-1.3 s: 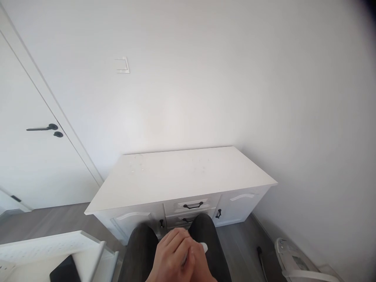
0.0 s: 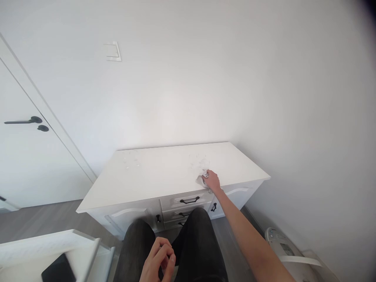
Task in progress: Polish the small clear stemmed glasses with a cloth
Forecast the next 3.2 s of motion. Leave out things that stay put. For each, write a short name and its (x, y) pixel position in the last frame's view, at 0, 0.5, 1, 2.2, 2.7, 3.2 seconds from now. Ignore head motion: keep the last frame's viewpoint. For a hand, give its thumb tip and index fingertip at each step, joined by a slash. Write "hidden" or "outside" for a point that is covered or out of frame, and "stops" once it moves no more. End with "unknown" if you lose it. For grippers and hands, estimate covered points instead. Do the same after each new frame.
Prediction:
light grey polishing cloth: (201, 180) (203, 181) (186, 219) (133, 167) (153, 262) (172, 250)
small clear stemmed glass: (137, 162) (137, 162) (137, 162) (132, 161) (148, 239) (152, 242)
right hand: (203, 176)/(205, 173) (203, 178)/(205, 175) (189, 206)/(189, 207) (129, 164)/(132, 161) (152, 244)/(156, 250) (177, 221)/(171, 229)

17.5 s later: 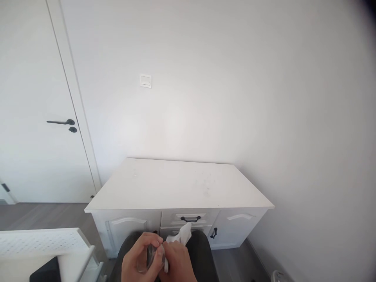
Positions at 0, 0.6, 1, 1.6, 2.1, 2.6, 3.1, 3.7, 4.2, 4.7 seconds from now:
light grey polishing cloth: (181, 237) (190, 258) (199, 237) (196, 211) (198, 210) (208, 279) outside outside (207, 281) (199, 272)
small clear stemmed glass: (154, 257) (162, 264) (204, 212) (199, 184) (197, 190) stops
small clear stemmed glass: (134, 173) (134, 173) (134, 173) (134, 173) (134, 173) (134, 173) (134, 173) (134, 173) (135, 170) (153, 191)
left hand: (159, 246)/(157, 250) (175, 255)/(176, 250) (183, 268)/(183, 266) unknown
right hand: (155, 262)/(157, 262) (162, 261)/(159, 256) (198, 213)/(197, 216) (195, 191)/(198, 191) (198, 199)/(200, 200) (195, 276)/outside outside outside outside (205, 256)/(204, 249)

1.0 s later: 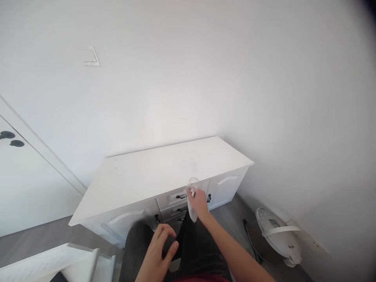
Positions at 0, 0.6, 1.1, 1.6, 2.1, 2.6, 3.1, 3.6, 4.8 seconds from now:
light grey polishing cloth: (192, 208) (187, 187) (188, 186) (205, 236) (205, 239) (205, 238) (206, 237) (196, 235) hidden
small clear stemmed glass: (193, 186) (185, 163) (185, 168) stops
small clear stemmed glass: (117, 172) (117, 172) (117, 172) (117, 172) (117, 172) (117, 172) (117, 169) (138, 185) (145, 220)
right hand: (188, 189)/(187, 192) (183, 170)/(186, 169) (186, 177)/(188, 177) (195, 238)/(195, 244) (194, 243)/(195, 249) (193, 244)/(196, 250) (193, 243)/(195, 249) (199, 222)/(198, 216) unknown

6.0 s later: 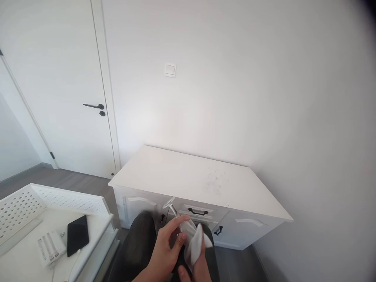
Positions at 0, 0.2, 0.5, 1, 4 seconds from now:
light grey polishing cloth: (196, 244) (196, 246) (196, 248) (204, 237) (196, 247)
small clear stemmed glass: (182, 222) (181, 222) (181, 220) (195, 221) (182, 240)
left hand: (185, 232)/(189, 220) (184, 237)/(190, 225) (187, 236)/(191, 222) (191, 247)/(197, 222) (182, 247)/(174, 255)

